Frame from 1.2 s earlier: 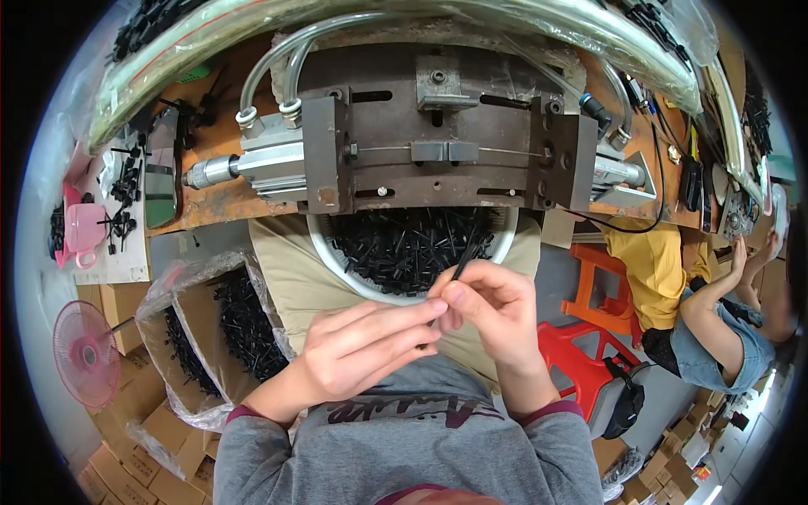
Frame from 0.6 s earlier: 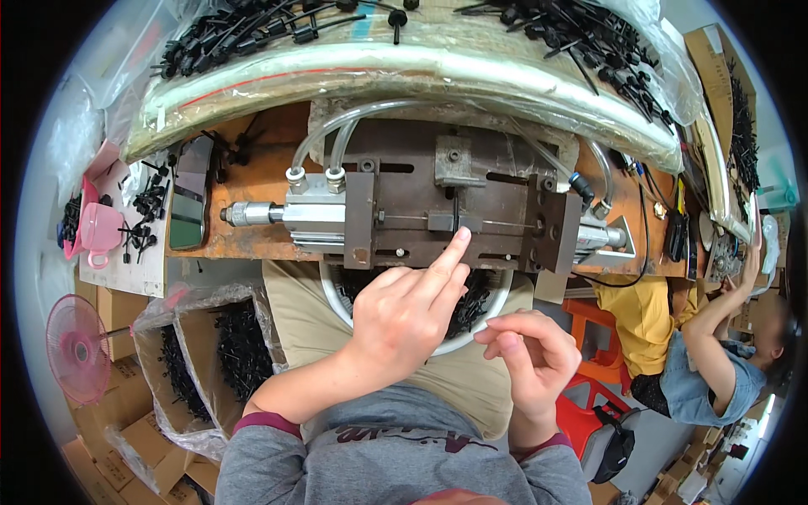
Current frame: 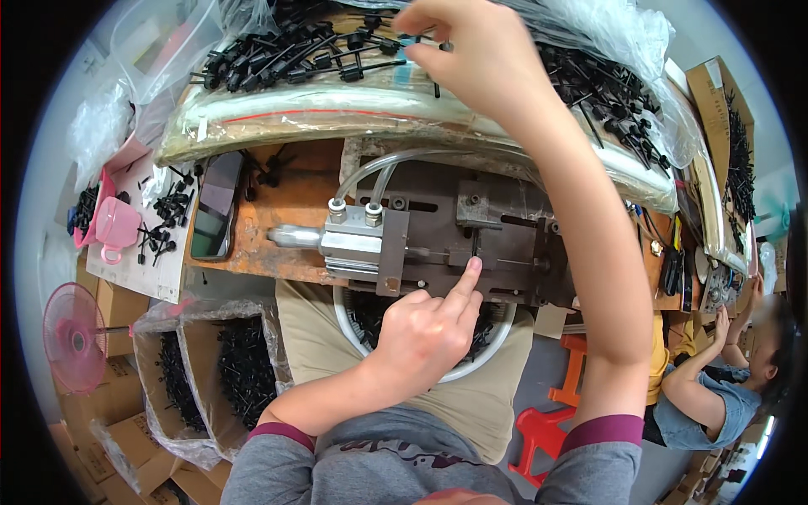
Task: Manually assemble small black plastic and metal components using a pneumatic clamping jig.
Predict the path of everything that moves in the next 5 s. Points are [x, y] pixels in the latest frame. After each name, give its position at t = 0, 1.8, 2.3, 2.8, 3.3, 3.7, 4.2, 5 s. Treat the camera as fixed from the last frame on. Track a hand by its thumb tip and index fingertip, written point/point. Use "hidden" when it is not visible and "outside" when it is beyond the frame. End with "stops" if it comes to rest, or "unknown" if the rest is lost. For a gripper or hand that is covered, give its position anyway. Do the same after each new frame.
bunch of black plastic pins: hidden [483, 63] [603, 58] [509, 318] [565, 326] [558, 342] [548, 339] [549, 326]
black plastic pin with cylindrical head: hidden hidden hidden hidden [467, 269] [473, 262] [472, 248] hidden
left hand: [464, 316]/[467, 300] outside [478, 382]/[489, 379] [460, 349]/[482, 325] [454, 341]/[459, 319] [465, 331]/[473, 312] [457, 319]/[466, 300] [456, 336]/[468, 313]
right hand: [421, 49]/[406, 24] [502, 81]/[494, 61] [607, 48]/[590, 48] [511, 313]/[497, 308] [567, 338]/[570, 319] [528, 342]/[551, 331] [526, 338]/[548, 324] [550, 334]/[558, 314]

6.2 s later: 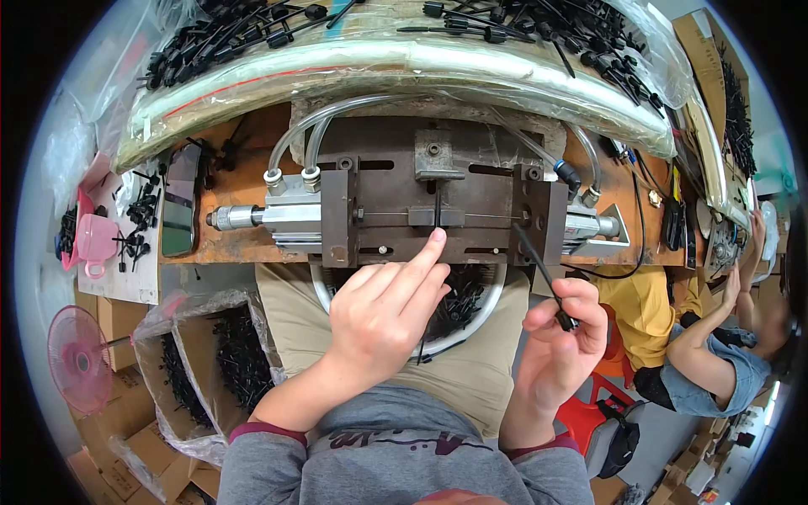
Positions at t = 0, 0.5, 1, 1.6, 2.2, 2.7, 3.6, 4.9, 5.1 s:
black plastic pin with cylindrical head: hidden [504, 307] [439, 213] [427, 232] hidden hidden hidden hidden hidden
bunch of black plastic pins: hidden hidden hidden hidden [429, 7] outside [503, 239] [513, 312] [542, 308]
left hand: [437, 292]/[435, 270] [436, 284]/[434, 263] [411, 383]/[410, 353] [418, 381]/[409, 356] [417, 383]/[406, 361] [419, 381]/[409, 363] [432, 357]/[446, 338] [473, 334]/[475, 307] [454, 332]/[467, 300]
right hand: [568, 334]/[566, 303] [474, 333]/[491, 312] [444, 290]/[443, 274] [461, 154]/[469, 116] [461, 15]/[439, 3] outside [487, 227]/[471, 228] [485, 304]/[478, 273] [515, 296]/[507, 260]

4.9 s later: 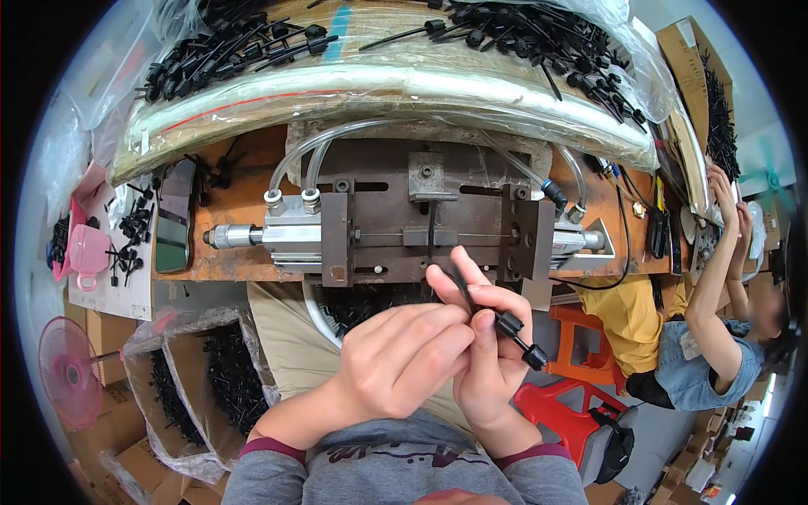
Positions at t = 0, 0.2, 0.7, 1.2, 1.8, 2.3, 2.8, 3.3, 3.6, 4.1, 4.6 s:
bunch of black plastic pins: [505, 324] [532, 320] [560, 347] [469, 349] hidden hidden hidden hidden hidden hidden hidden
black plastic pin with cylindrical head: hidden [456, 271] [430, 228] [430, 251] hidden hidden hidden hidden hidden hidden hidden
black plastic pin with cylindrical head: hidden hidden hidden hidden [431, 229] [430, 251] hidden hidden hidden hidden hidden
black plastic pin with cylindrical head: hidden hidden hidden hidden [574, 336] [471, 347] [430, 286] [437, 287] [422, 261] [432, 226] [430, 220]
bunch of black plastic pins: hidden hidden hidden hidden hidden hidden hidden [473, 33] [431, 33] [492, 18] [581, 7]
left hand: [467, 348]/[469, 321] [448, 346]/[461, 315] [425, 308]/[430, 282] [465, 379]/[465, 336] [435, 305]/[433, 282] [465, 398]/[476, 340] [429, 353]/[427, 326] [433, 353]/[431, 328] [423, 325]/[422, 301] [426, 305]/[429, 288] [428, 298]/[429, 280]
right hand: [478, 318]/[470, 289] [506, 310]/[498, 276] [508, 315]/[533, 300] [462, 333]/[470, 311] [563, 337]/[519, 295] [459, 295]/[471, 256] [575, 46]/outside [503, 47]/[480, 23] [467, 50]/[444, 26] [500, 26]/[494, 15] [582, 3]/[584, 3]

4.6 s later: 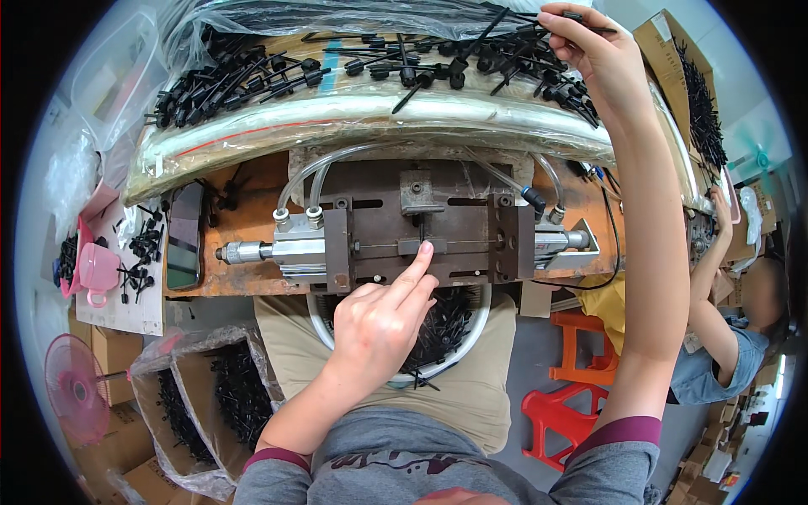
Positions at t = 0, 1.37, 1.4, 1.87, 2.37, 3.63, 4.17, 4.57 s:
bunch of black plastic pins: [545, 20] [524, 274] [523, 274] [522, 286] [515, 292] [463, 322] [516, 305] [516, 311]
black plastic pin with cylindrical head: hidden [416, 255] [417, 253] [421, 235] [422, 260] hidden hidden hidden
black plastic pin with cylindrical head: hidden hidden hidden hidden [437, 354] [423, 260] hidden hidden
left hand: [425, 304]/[424, 287] [422, 330]/[421, 306] [423, 324]/[422, 302] [428, 305]/[426, 287] [459, 376]/[467, 326] [464, 365]/[458, 324] [422, 312]/[425, 289] [425, 313]/[425, 287]
right hand: [546, 17]/[549, 15] [546, 267]/[546, 250] [545, 268]/[545, 251] [546, 279]/[544, 262] [530, 286]/[531, 272] [462, 347]/[462, 312] [500, 308]/[512, 295] [503, 314]/[513, 295]

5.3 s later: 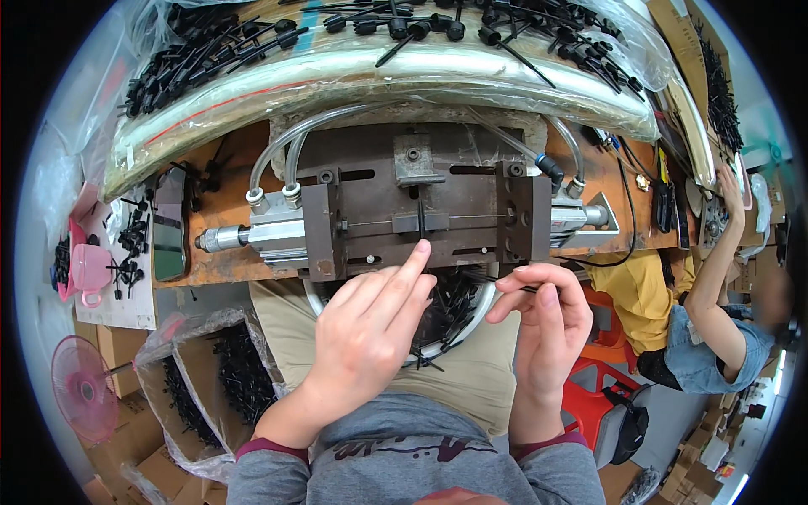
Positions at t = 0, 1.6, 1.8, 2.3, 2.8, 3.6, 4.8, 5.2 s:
black plastic pin with cylindrical head: hidden [526, 301] [525, 300] [523, 298] [437, 262] [424, 207] hidden hidden
black plastic pin with cylindrical head: hidden hidden hidden hidden hidden hidden [423, 210] [415, 236]
black plastic pin with cylindrical head: hidden hidden hidden hidden hidden hidden [535, 152] [467, 272]
left hand: [418, 304]/[423, 280] outside outside outside [333, 139]/[339, 118] [411, 14]/[408, 8] [427, 288]/[426, 267] [450, 339]/[447, 283]
right hand: [537, 288]/[521, 268] [572, 356]/[548, 294] [573, 357]/[549, 295] [536, 356]/[549, 294] [440, 309]/[440, 287] [438, 290]/[430, 268] [602, 159]/[600, 141] [498, 205]/[495, 210]

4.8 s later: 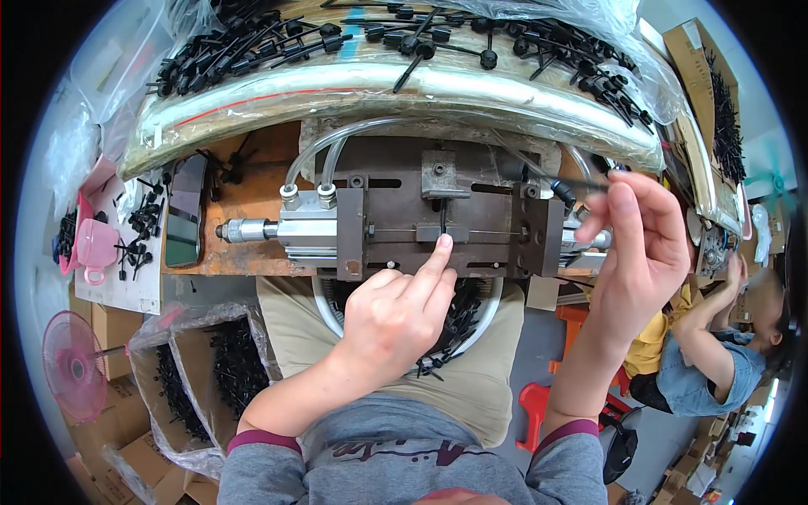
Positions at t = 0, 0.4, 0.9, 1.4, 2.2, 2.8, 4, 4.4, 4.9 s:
black plastic pin with cylindrical head: [443, 222] [440, 245] hidden hidden hidden hidden hidden hidden hidden
black plastic pin with cylindrical head: [555, 178] [486, 281] [430, 241] [444, 218] hidden hidden hidden hidden hidden
bunch of black plastic pins: [417, 42] [417, 42] [397, 42] [402, 27] [499, 253] [520, 292] [532, 302] [545, 300] [549, 294]
left hand: [440, 297]/[442, 276] [465, 343]/[467, 290] [428, 307]/[432, 278] [440, 297]/[444, 278] [448, 336]/[465, 298] [433, 323]/[441, 294] [434, 310]/[440, 287] [435, 300]/[440, 276] [448, 346]/[459, 321]
right hand: [613, 188]/[612, 173] [519, 223]/[515, 228] [419, 32]/[394, 12] [430, 33]/[427, 26] [469, 257]/[464, 254] [504, 279]/[507, 261] [516, 307]/[516, 276] [518, 295]/[528, 292] [514, 290]/[511, 272]

